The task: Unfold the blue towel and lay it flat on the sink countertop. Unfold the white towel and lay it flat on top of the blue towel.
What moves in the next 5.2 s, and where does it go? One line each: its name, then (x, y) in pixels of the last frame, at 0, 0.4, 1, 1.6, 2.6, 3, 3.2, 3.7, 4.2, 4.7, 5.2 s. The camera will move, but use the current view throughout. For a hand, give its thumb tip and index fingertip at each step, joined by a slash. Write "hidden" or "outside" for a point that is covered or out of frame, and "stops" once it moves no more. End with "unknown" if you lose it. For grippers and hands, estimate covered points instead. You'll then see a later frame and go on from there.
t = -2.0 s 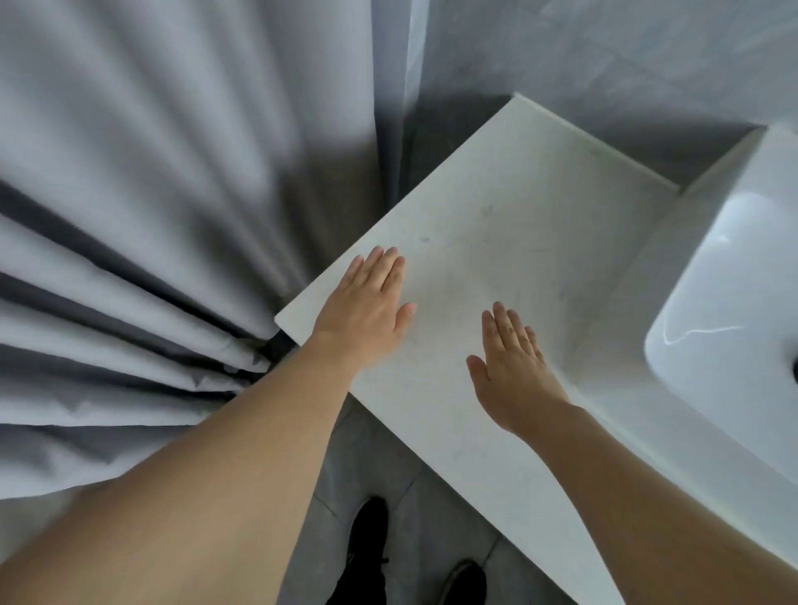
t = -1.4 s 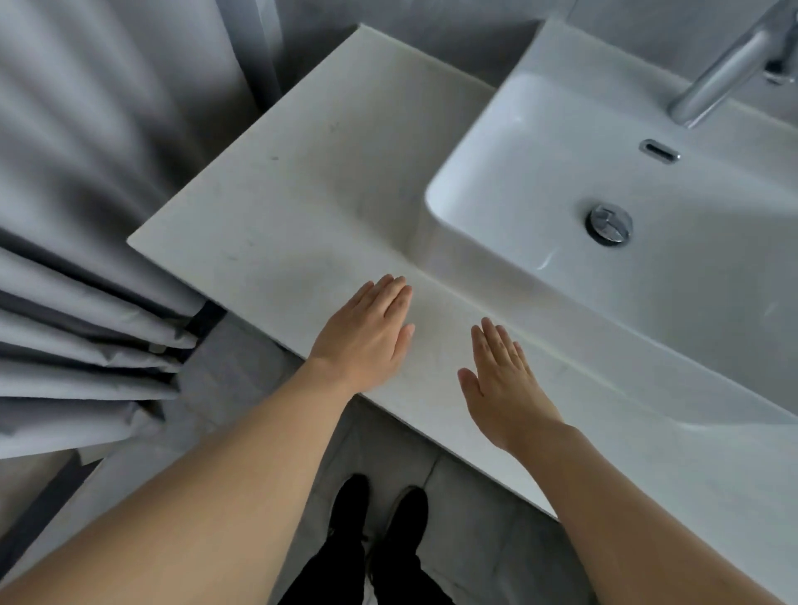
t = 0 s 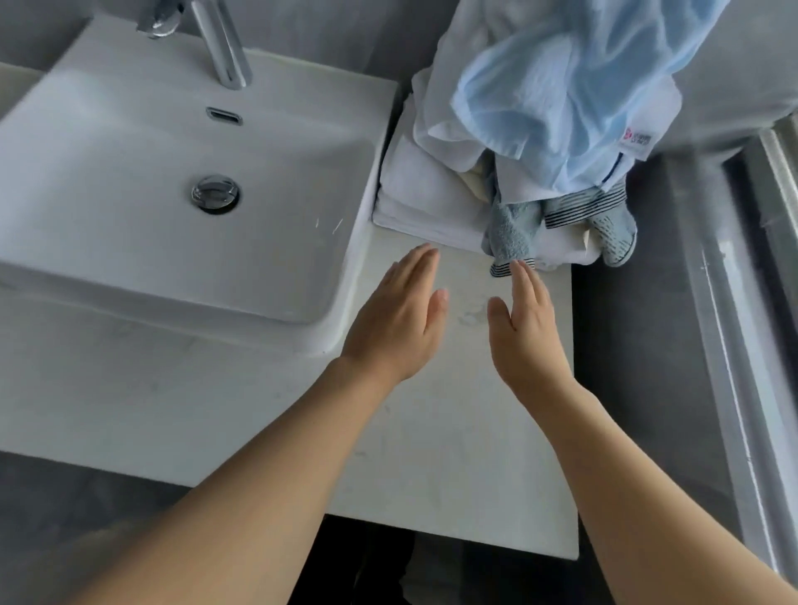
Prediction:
light blue towel: (574, 87) (574, 87) (620, 48) (584, 125) (549, 177) (429, 296) (428, 301) (420, 281) (432, 277) (437, 247) (437, 247)
plain white towel: (471, 44) (471, 44) (471, 44) (471, 44) (471, 44) (471, 44) (471, 44) (471, 44) (471, 44) (471, 44) (564, 40)
left hand: (438, 284)/(430, 244) (465, 167)/(451, 138) (518, 112)/(504, 97) (488, 149)/(508, 147) (487, 160)/(485, 165) (395, 247)/(388, 242) (404, 282)/(409, 266) (421, 268)/(397, 239) (401, 244)/(400, 206) (488, 111)/(477, 49) (492, 92)/(477, 68)
right hand: (497, 298)/(514, 259) (570, 161)/(604, 126) (624, 74)/(636, 63) (572, 171)/(575, 173) (551, 208)/(567, 181) (454, 298)/(449, 287) (448, 322)/(445, 303) (449, 286)/(444, 254) (462, 283)/(452, 261) (622, 97)/(629, 62) (645, 52)/(647, 43)

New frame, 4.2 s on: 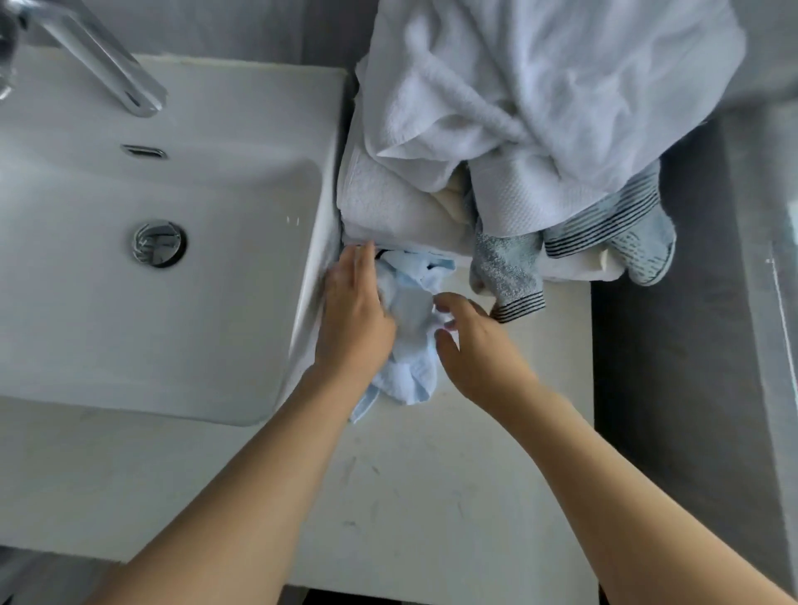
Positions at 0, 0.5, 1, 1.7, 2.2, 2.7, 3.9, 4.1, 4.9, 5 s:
light blue towel: (409, 327) (405, 303) stops
plain white towel: (542, 81) (542, 81) (536, 29) (531, 260) (509, 429) (491, 402) (557, 474) stops
white towel with ribbed border: (530, 193) (530, 193) (530, 193) (530, 193) (530, 193) (530, 193) (530, 193) (548, 56) (514, 275) (493, 323)
left hand: (367, 292)/(363, 242) (447, 125)/(418, 37) (442, 108)/(419, 70) (453, 227)/(450, 241) (458, 338)/(450, 343) (488, 437)/(472, 376) (461, 126)/(421, 45) (482, 76)/(436, 25) (447, 262)/(483, 246) (432, 289)/(461, 275)
right hand: (446, 332)/(433, 302) (645, 88)/(657, 25) (685, 7)/outside (555, 260)/(593, 230) (563, 390)/(558, 352) (516, 417)/(557, 349) (606, 117)/(672, 2) (607, 71)/outside (613, 227)/(609, 191) (592, 294)/(556, 248)

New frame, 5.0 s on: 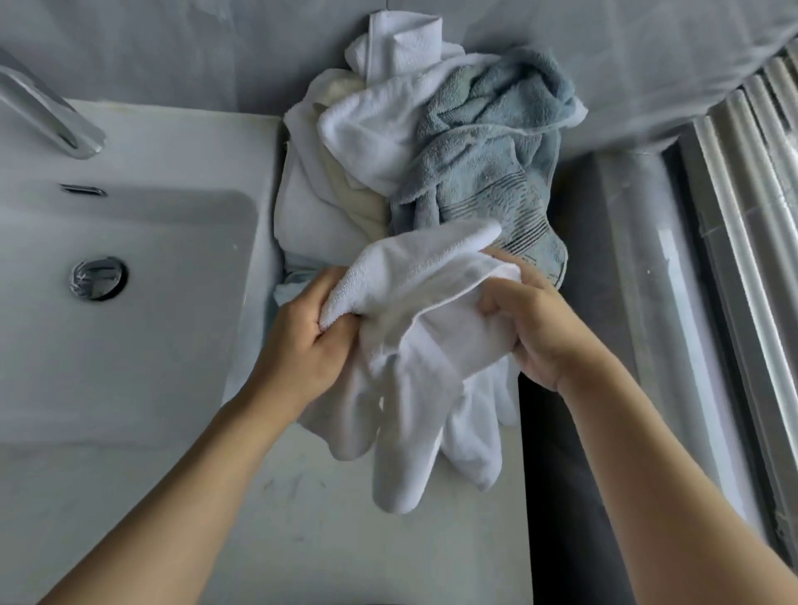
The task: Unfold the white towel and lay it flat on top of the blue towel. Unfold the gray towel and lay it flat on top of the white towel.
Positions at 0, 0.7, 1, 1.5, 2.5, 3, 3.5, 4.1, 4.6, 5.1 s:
white towel with ribbed border: (411, 337) (428, 389) (431, 413) stops
gray towel with dark stripes: (486, 156) (486, 156) (486, 156) (490, 138) (341, 345) (377, 365) stops
white towel with gold lettering: (380, 125) (380, 125) (380, 125) (380, 125) (380, 125) (380, 125) (437, 149) (443, 174) (433, 343) (443, 328)
left hand: (347, 310)/(370, 297) (417, 397)/(427, 353) (379, 282)/(392, 264) (453, 181)/(427, 173) (262, 307)/(261, 273) (321, 296)/(321, 267) (373, 154)/(353, 102) (392, 183)/(379, 174) (384, 324)/(379, 333) (409, 287)/(403, 251)
right hand: (478, 308)/(450, 271) (460, 343)/(473, 312) (498, 255)/(495, 238) (526, 148)/(535, 101) (399, 336)/(379, 265) (409, 287)/(393, 240) (472, 164)/(490, 71) (499, 163)/(506, 157) (455, 373)/(442, 380) (466, 330)/(496, 287)

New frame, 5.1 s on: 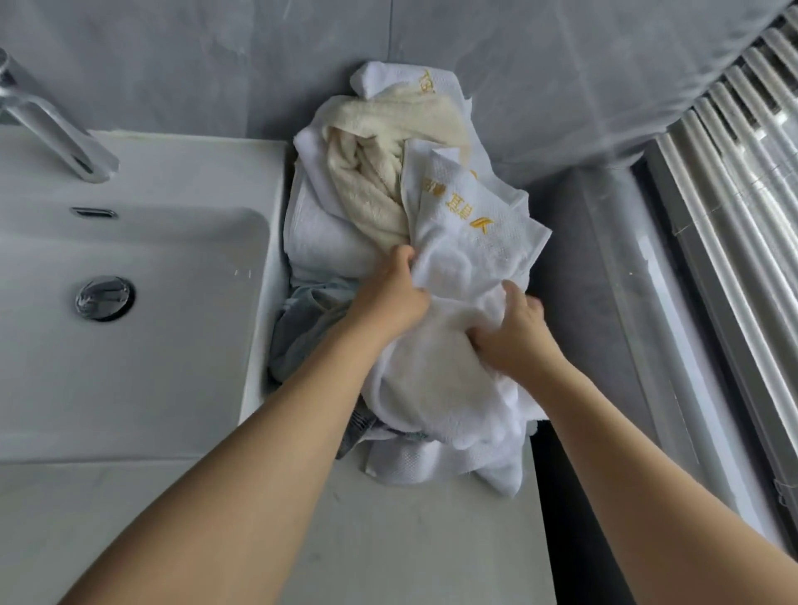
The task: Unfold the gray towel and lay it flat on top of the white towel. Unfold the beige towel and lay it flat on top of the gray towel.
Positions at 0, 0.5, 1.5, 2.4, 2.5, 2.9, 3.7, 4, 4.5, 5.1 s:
white towel with gold lettering: (449, 331) (443, 411) (445, 423) stops
beige towel with red label: (378, 156) (378, 156) (408, 156) (412, 260) (399, 283) (396, 378) (405, 400) stops
white towel with gold hotel logo: (405, 85) (405, 85) (405, 85) (405, 85) (405, 85) (405, 85) (405, 85) (406, 142) (409, 85) (489, 257)
left hand: (418, 289)/(409, 257) (409, 318)/(377, 347) (380, 206)/(372, 181) (362, 219)/(388, 174) (344, 253)/(374, 207) (354, 360)/(335, 357) (387, 246)/(372, 193) (402, 213)/(407, 160) (372, 149)/(398, 107) (402, 273)/(456, 201)
right hand: (473, 327)/(497, 287) (432, 378)/(442, 374) (448, 196)/(444, 165) (446, 243)/(433, 245) (443, 276)/(447, 284) (427, 357)/(434, 347) (463, 247)/(473, 214) (436, 225)/(450, 177) (486, 154)/(475, 142) (568, 259)/(565, 242)

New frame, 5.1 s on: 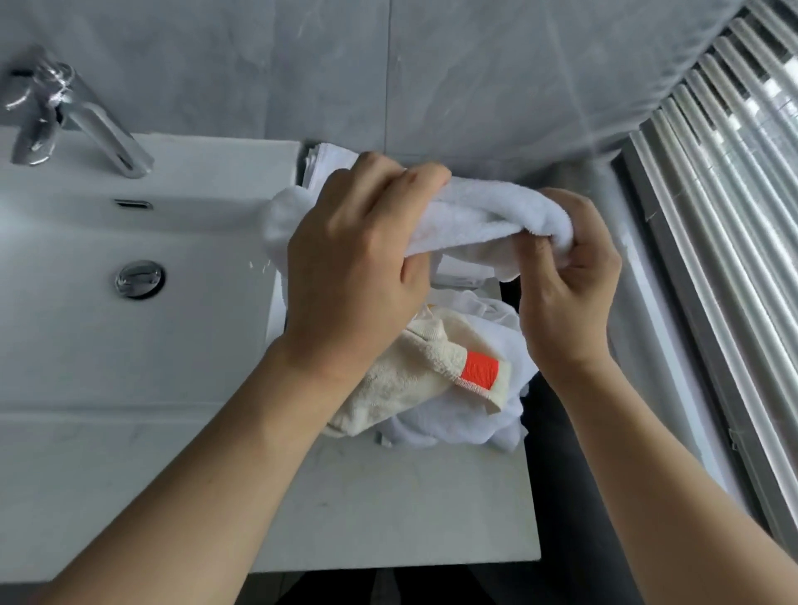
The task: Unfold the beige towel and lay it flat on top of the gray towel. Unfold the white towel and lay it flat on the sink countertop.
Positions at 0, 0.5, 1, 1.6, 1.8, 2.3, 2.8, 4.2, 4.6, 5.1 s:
white towel with gold hotel logo: (455, 212) (402, 335) (390, 345) (397, 341) (399, 341) (391, 276) (188, 339) outside outside outside
left hand: (390, 225)/(431, 173) (389, 444)/(394, 362) (341, 335)/(330, 290) (380, 322)/(331, 317) (392, 316)/(375, 309) (329, 269)/(338, 261) (118, 370)/(97, 293) outside outside outside
right hand: (523, 221)/(519, 206) (459, 411)/(454, 337) (440, 352)/(448, 292) (388, 361)/(449, 311) (420, 338)/(442, 333) (456, 259)/(438, 256) (254, 324)/(272, 288) outside outside outside

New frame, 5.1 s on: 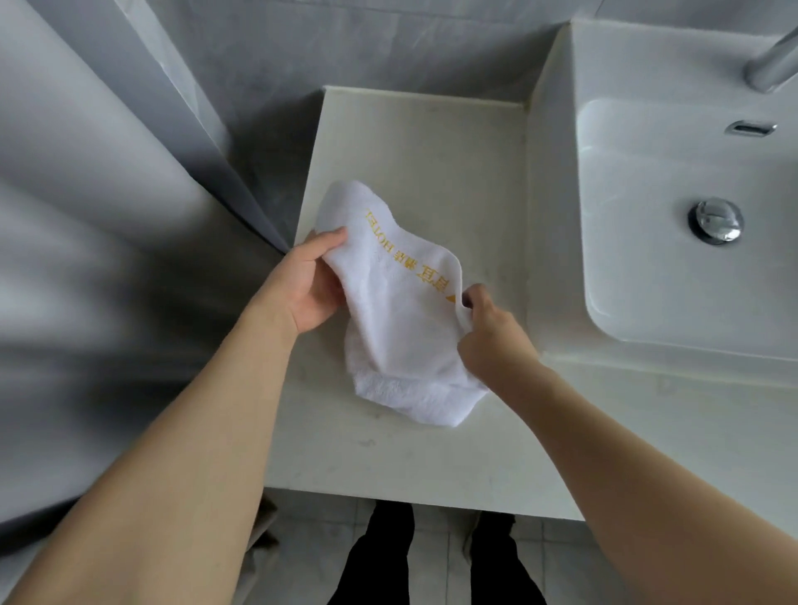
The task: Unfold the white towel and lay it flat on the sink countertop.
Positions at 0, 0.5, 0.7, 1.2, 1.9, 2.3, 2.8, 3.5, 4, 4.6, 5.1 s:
white towel with gold hotel logo: (401, 312) (409, 331) (411, 342) (345, 327) (403, 269) (420, 228) (410, 212) (418, 228) (417, 220) (413, 207) (410, 215)
left hand: (356, 234)/(365, 233) (375, 270)/(371, 246) (373, 304)/(375, 279) (265, 198)/(280, 195) (391, 219)/(378, 180) (399, 155)/(384, 124) (375, 129)/(365, 98) (381, 211)/(376, 172) (380, 201)/(373, 164) (401, 292)/(392, 247) (409, 343)/(395, 291)
right hand: (483, 334)/(463, 305) (481, 312)/(471, 301) (450, 303)/(437, 304) (500, 192)/(501, 202) (442, 196)/(468, 166) (451, 156)/(474, 125) (453, 150)/(475, 119) (462, 147)/(478, 123) (462, 243)/(464, 225) (461, 250)/(464, 228) (461, 251)/(466, 225)

